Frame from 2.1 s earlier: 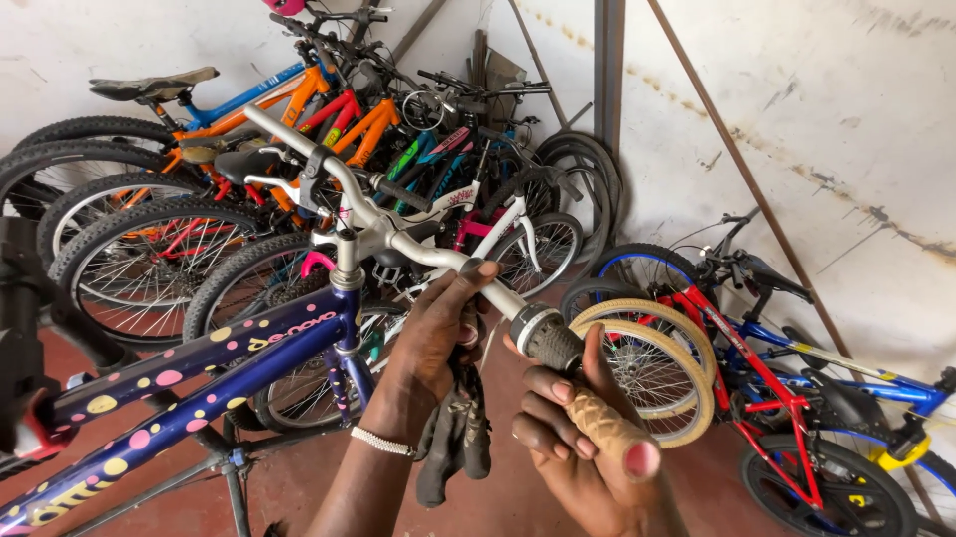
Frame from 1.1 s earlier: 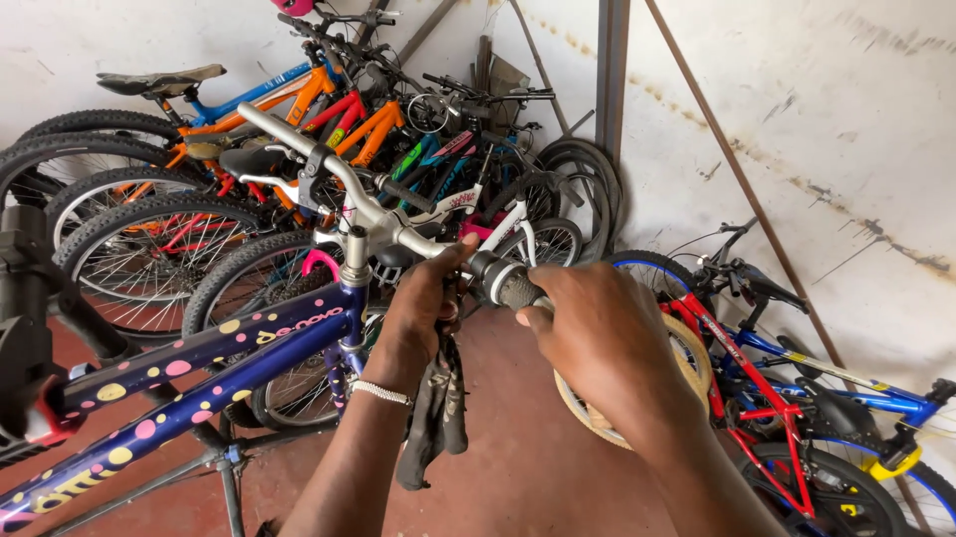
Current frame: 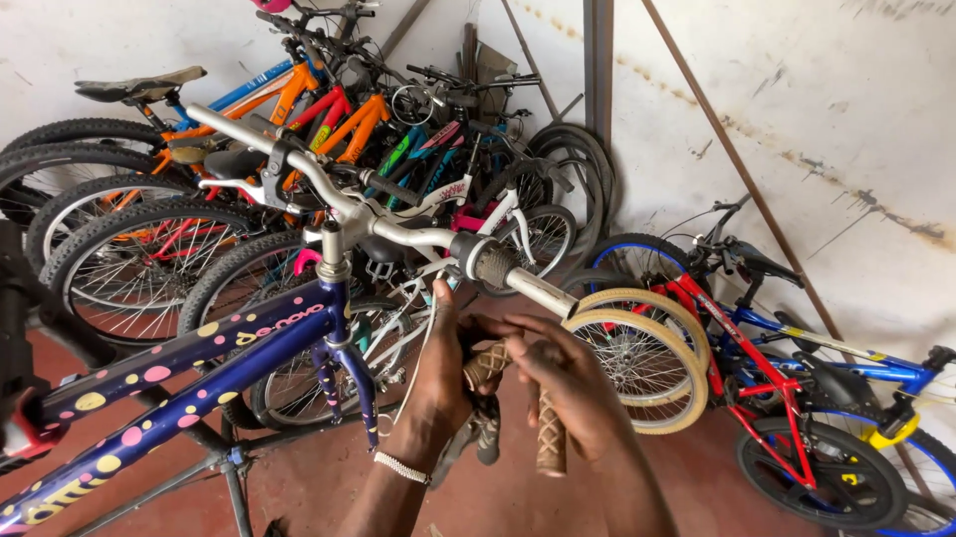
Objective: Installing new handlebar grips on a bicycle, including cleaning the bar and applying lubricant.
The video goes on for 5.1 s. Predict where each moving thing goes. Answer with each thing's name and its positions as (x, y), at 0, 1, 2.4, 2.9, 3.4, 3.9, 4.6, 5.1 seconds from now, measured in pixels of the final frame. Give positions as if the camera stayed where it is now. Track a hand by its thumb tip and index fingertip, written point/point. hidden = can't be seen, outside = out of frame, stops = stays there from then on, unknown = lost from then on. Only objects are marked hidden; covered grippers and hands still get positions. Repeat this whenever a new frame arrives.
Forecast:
tan patterned handlebar grip: (551, 430) (598, 411) (638, 385) (628, 412) (625, 422) (610, 411) (612, 371) (587, 348)
tan patterned handlebar grip: (487, 364) (611, 288) (604, 275) (610, 300) (605, 303) (586, 289) stops
dark cloth rag: (475, 433) (437, 368) (432, 372) (426, 378) (421, 372) (423, 373) (420, 382) (499, 464)
left hand: (428, 287)/(503, 337) (438, 229)/(448, 249) (445, 211)/(444, 225) (440, 207)/(435, 232) (441, 214)/(430, 230) (439, 213)/(432, 229) (427, 210)/(434, 238) (584, 356)/(560, 391)
right hand: (513, 348)/(502, 323) (604, 298)/(614, 268) (618, 291)/(603, 263) (593, 307)/(588, 281) (587, 305)/(585, 288) (567, 296)/(572, 286) (670, 271)/(617, 280) (655, 314)/(586, 306)

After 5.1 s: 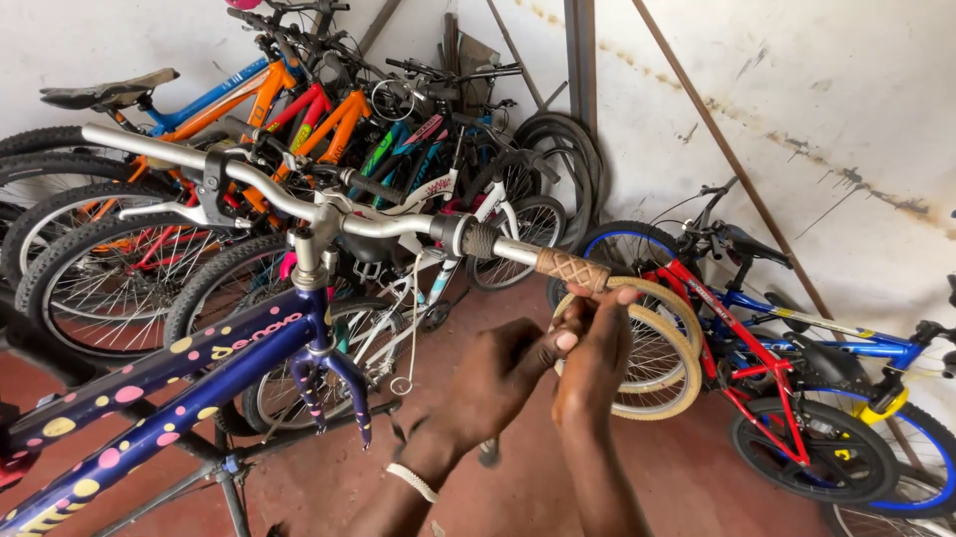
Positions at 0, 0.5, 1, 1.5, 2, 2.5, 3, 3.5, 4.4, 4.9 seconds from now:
tan patterned handlebar grip: (569, 331) (394, 196) (388, 196) (392, 191) (400, 190) (402, 190) (417, 184) (420, 194) (386, 269) (390, 191)
tan patterned handlebar grip: (572, 270) (553, 264) (554, 273) (554, 273) (556, 281) (527, 268) (542, 282) (535, 282) (509, 349) (467, 341)
dark cloth rag: (487, 447) (410, 400) (386, 367) (398, 385) (394, 377) (388, 392) (388, 380) (395, 384) (403, 416) (407, 430)
silver bicycle handlebar: (341, 221) (325, 214) (323, 217) (329, 210) (337, 211) (332, 212) (345, 205) (348, 210) (362, 245) (363, 203)
left hand: (566, 339)/(545, 374) (431, 198)/(406, 237) (410, 207)/(403, 239) (422, 209)/(409, 235) (425, 206)/(412, 236) (426, 209)/(417, 234) (438, 203)/(432, 226) (439, 209)/(428, 237) (433, 245)/(428, 264) (440, 211)/(424, 216)
right hand: (633, 295)/(567, 291) (664, 177)/(593, 189) (743, 175)/(643, 199) (708, 172)/(617, 214) (674, 167)/(583, 217) (510, 269)/(541, 272) (537, 242)/(530, 296) (522, 293)/(564, 282) (501, 306)/(488, 360) (434, 320)/(444, 364)

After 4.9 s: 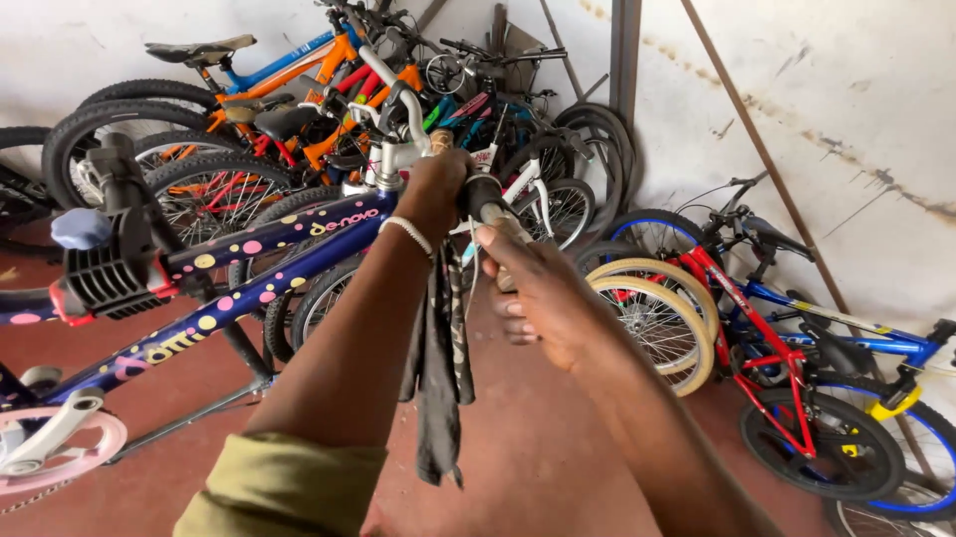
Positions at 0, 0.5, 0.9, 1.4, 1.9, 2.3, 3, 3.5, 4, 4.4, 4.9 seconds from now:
tan patterned handlebar grip: (439, 145) (445, 157) (421, 154) (447, 198) (321, 323) (220, 327) outside outside outside outside outside
tan patterned handlebar grip: (508, 254) (530, 251) (637, 334) (585, 322) hidden hidden outside outside outside outside outside
dark cloth rag: (441, 358) (467, 314) (451, 318) (504, 319) (420, 385) (331, 273) (157, 475) hidden hidden hidden hidden
silver bicycle handlebar: (421, 137) (424, 149) (399, 148) (447, 162) (447, 162) (447, 162) hidden hidden hidden hidden hidden
left hand: (485, 165)/(468, 172) (464, 177)/(468, 186) (463, 166)/(433, 123) (475, 180)/(488, 213) (355, 276)/(365, 265) (206, 328)/(252, 309) outside outside outside outside outside
right hand: (482, 226)/(486, 272) (533, 278)/(570, 294) (651, 366)/(613, 369) (554, 335)/(569, 342) (436, 297)/(424, 278) (279, 283)/(297, 273) outside outside outside outside outside

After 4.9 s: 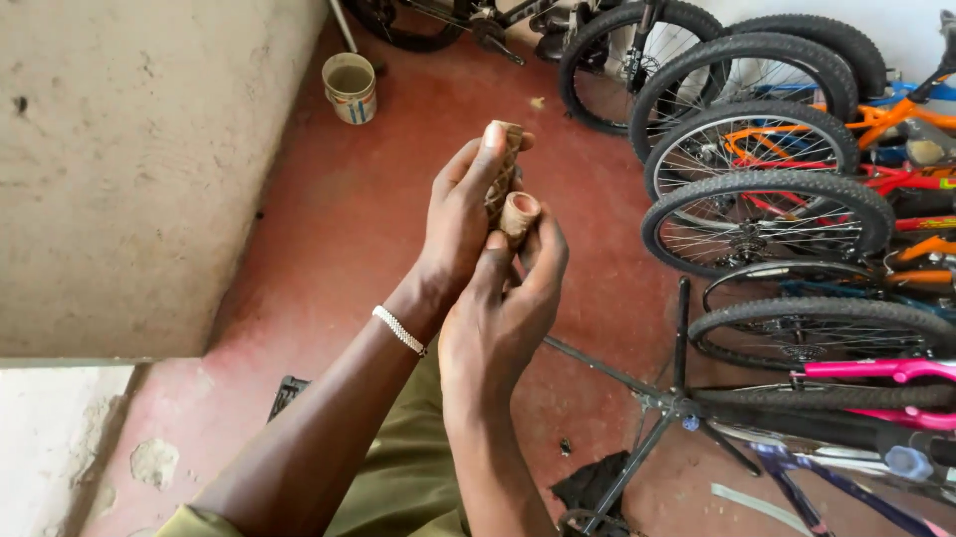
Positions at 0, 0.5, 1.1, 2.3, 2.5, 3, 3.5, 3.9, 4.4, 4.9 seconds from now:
tan patterned handlebar grip: (502, 167) (393, 27) outside (338, 67) hidden hidden hidden hidden hidden hidden
tan patterned handlebar grip: (517, 219) (406, 63) outside (351, 75) hidden hidden hidden hidden hidden hidden
left hand: (491, 135)/(531, 146) (387, 11)/(407, 28) outside (343, 64)/(348, 70) (330, 52)/(341, 70) (328, 53)/(337, 76) (330, 72)/(340, 83) (326, 63)/(339, 72) (340, 56)/(342, 61) (330, 55)/(344, 56)
right hand: (496, 247)/(518, 200) (399, 80)/(416, 70) outside (347, 73)/(350, 81) (342, 77)/(351, 88) (348, 89)/(360, 96) (346, 81)/(355, 94) (331, 67)/(343, 80) (340, 58)/(345, 63) (341, 57)/(340, 56)

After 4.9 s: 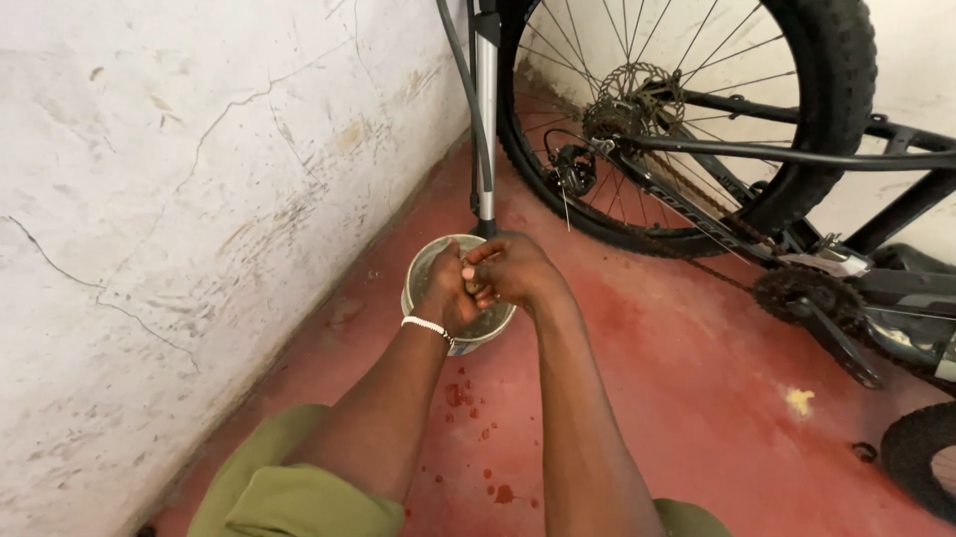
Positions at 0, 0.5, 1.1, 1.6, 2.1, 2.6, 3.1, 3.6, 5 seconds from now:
left hand: (454, 246)/(480, 258) (458, 254)/(448, 258) (464, 290)/(471, 294) (463, 262)/(460, 272) (464, 230)/(485, 249) (467, 180)/(488, 206) unknown
right hand: (477, 271)/(474, 261) (466, 268)/(472, 263) (473, 322)/(477, 304) (475, 285)/(484, 284) (479, 276)/(477, 251) (484, 240)/(479, 194) unknown

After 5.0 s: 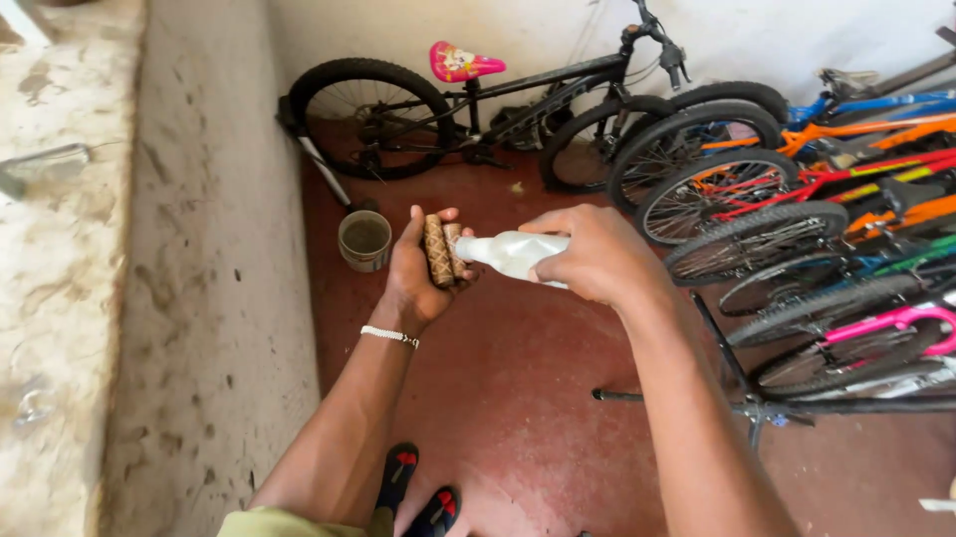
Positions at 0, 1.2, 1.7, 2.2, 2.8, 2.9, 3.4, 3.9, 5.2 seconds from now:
tan patterned handlebar grip: (438, 251) (481, 254) (490, 261) (484, 259) (497, 272) (498, 277) (494, 274) (505, 263) hidden
tan patterned handlebar grip: (456, 251) (501, 262) (512, 259) (502, 265) (514, 266) (515, 266) hidden hidden hidden
clear plastic bottle of white liquid: (515, 254) (546, 165) (544, 214) (547, 216) (555, 220) (556, 221) (555, 218) (552, 209) (558, 205)
left hand: (411, 203)/(452, 212) (465, 205)/(496, 225) (482, 209)/(508, 217) (472, 200)/(488, 225) (491, 223)/(510, 222) (502, 240)/(507, 232) (491, 228)/(500, 231) (482, 198)/(495, 192) (501, 221)/(508, 219)
right hand: (535, 281)/(524, 241) (512, 194)/(533, 161) (500, 213)/(532, 188) (501, 221)/(530, 196) (510, 220)/(545, 194) (507, 221)/(544, 194) (505, 220)/(543, 195) (501, 209)/(541, 190) (506, 204)/(546, 197)

